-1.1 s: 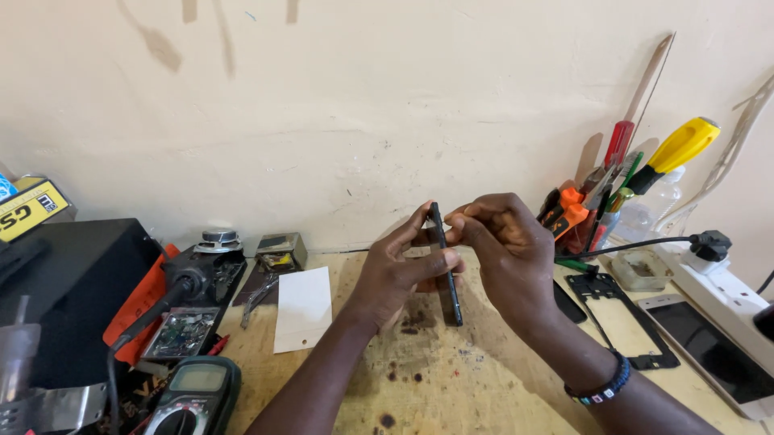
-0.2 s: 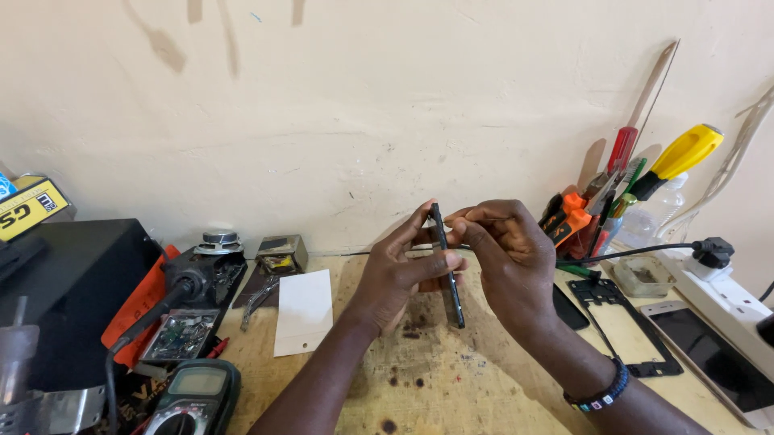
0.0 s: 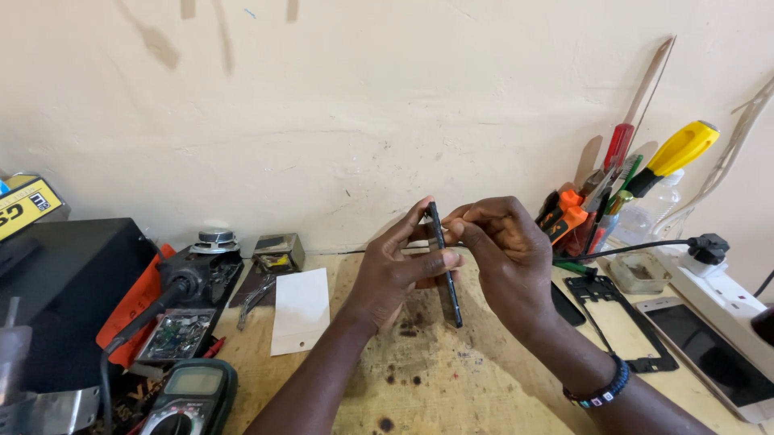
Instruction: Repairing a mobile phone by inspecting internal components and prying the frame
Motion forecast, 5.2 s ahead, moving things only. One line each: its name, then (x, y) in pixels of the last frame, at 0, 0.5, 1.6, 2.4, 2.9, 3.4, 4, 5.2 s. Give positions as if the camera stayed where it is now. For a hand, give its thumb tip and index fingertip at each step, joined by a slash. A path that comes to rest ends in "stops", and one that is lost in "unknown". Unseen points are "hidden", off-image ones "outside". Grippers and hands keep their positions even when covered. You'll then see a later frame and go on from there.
black mobile phone: (445, 263) (448, 263) (444, 265) (448, 264) (436, 241) (433, 243) (431, 246) (435, 250)
thin metal prying tool: hidden (450, 227) (447, 232) (454, 228) (458, 192) (464, 193) (445, 211) (451, 215)
left hand: (457, 256)/(429, 197) (457, 254)/(428, 195) (456, 256)/(429, 198) (457, 256)/(431, 198) (446, 228)/(426, 185) (443, 228)/(421, 184) (441, 232)/(420, 187) (446, 243)/(421, 186)
right hand: (458, 222)/(465, 217) (463, 218)/(468, 213) (459, 223)/(467, 217) (458, 221)/(469, 216) (447, 193)/(453, 185) (448, 198)/(456, 189) (442, 205)/(452, 197) (444, 211)/(454, 202)

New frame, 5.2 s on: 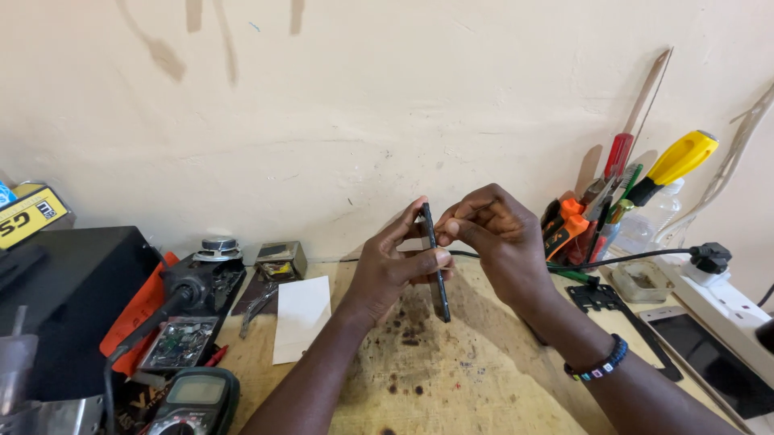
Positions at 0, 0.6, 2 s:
left hand: (447, 256)/(422, 198) (440, 248)/(427, 210) (443, 259)/(433, 224)
right hand: (446, 223)/(455, 214) (587, 169)/(563, 183) (650, 203)/(682, 191)

